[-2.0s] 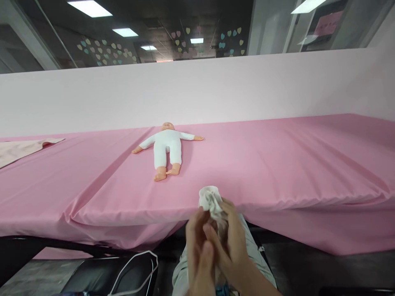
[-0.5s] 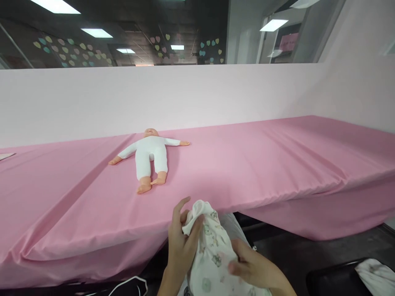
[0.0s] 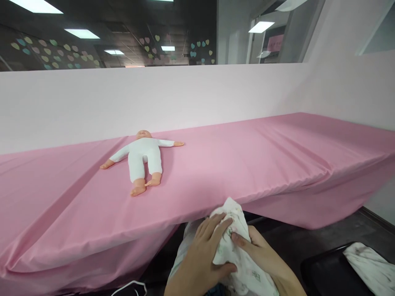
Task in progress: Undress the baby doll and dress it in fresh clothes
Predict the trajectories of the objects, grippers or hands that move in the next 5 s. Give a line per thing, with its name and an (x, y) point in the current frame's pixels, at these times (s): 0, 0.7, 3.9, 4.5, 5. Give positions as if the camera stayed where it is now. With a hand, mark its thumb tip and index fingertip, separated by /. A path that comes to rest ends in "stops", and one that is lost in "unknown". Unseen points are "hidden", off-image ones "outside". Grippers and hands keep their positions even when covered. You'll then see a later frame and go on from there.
white baby clothes with gray-green print: (238, 247) (233, 263) hidden (352, 252) (352, 252)
white baby shirt with yellow print: (372, 266) (372, 266) hidden (271, 143) (267, 125)
white baby pants with yellow print: hidden hidden hidden (274, 158) (254, 136)
left hand: (235, 269)/(231, 223) (226, 256)/(231, 247) (226, 242)/(229, 241) stops
right hand: (233, 231)/(228, 225) (235, 277)/(217, 229) unknown

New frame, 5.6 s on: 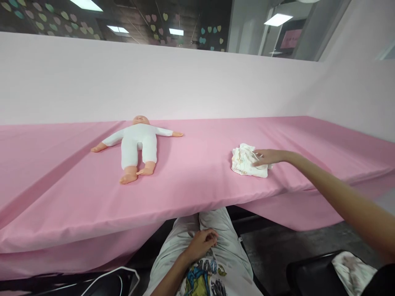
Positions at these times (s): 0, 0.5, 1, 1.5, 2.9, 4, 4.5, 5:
white baby shirt with yellow print: (248, 158) (246, 112) (224, 119) (226, 114) (191, 141) (187, 140) (194, 152) (194, 152)
left hand: (216, 240)/(219, 238) (217, 190)/(222, 189) (209, 154)/(206, 137) (212, 144)/(208, 134) (187, 118)/(185, 116) (162, 109)/(162, 114) (169, 135)/(166, 139) (170, 135)/(167, 138)
right hand: (254, 165)/(253, 156) (261, 83)/(250, 83) (220, 67)/(214, 74) (238, 69)/(227, 62) (197, 108)/(192, 114) unknown

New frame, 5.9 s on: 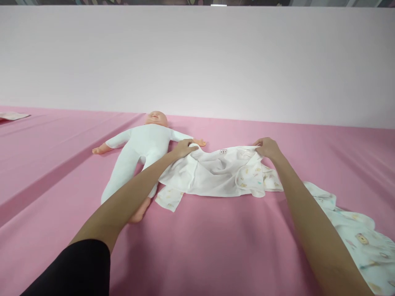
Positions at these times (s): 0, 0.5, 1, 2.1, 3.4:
left hand: (198, 147)/(195, 147) (187, 143)/(188, 142) (185, 142)/(191, 144) (196, 150)/(196, 150) (146, 134)/(140, 129)
right hand: (257, 151)/(252, 148) (257, 152)/(254, 146) (251, 154)/(253, 153) (240, 154)/(237, 151) (230, 148)/(228, 146)

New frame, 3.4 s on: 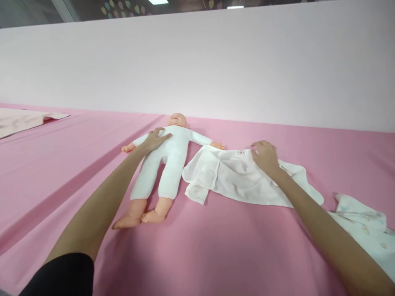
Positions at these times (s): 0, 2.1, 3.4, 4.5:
baby doll with white body: (171, 146) (257, 176) (261, 174) (257, 174)
white baby shirt with yellow print: (241, 176) (204, 166) (210, 171) (215, 175)
right hand: (253, 151)/(250, 148) (267, 168)/(266, 170) (232, 130)/(240, 125) (212, 167)/(211, 164)

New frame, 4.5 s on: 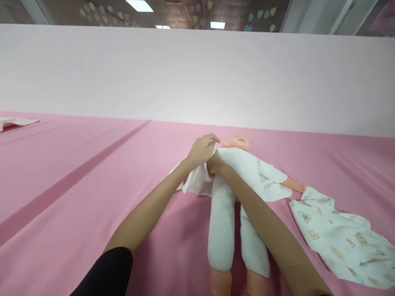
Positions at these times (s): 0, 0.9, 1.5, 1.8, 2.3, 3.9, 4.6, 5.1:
baby doll with white body: (238, 174) (233, 175) (230, 180) (231, 179) (229, 178) (224, 173) (216, 174) (222, 175)
white baby shirt with yellow print: (201, 178) (207, 162) (210, 162) (219, 181) (223, 168) (216, 170) (219, 170) (223, 170)
left hand: (212, 142)/(221, 142) (231, 142)/(234, 136) (260, 172)/(271, 153) (255, 170)/(262, 163) (255, 172)/(255, 166) (263, 155)/(270, 141) (253, 164)/(254, 162) unknown
right hand: (197, 170)/(197, 168) (246, 149)/(245, 151) (242, 153)/(242, 156) (257, 167)/(260, 166) (263, 169)/(265, 168) (259, 156)/(258, 155) (264, 150)/(260, 151) (249, 159)/(245, 153)

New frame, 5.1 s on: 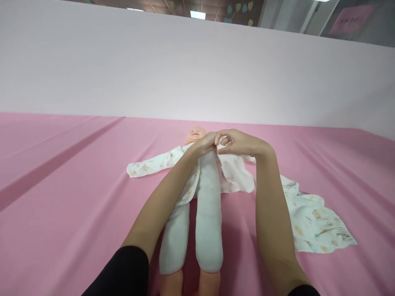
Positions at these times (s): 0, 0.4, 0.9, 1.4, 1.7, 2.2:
white baby shirt with yellow print: (197, 166) (197, 170) (198, 172) (196, 175) (198, 175) (198, 173)
right hand: (221, 153)/(218, 147) (210, 152)/(214, 152) (212, 153)/(213, 145) (206, 146)/(203, 137) (210, 146)/(209, 139) (210, 146)/(208, 138)

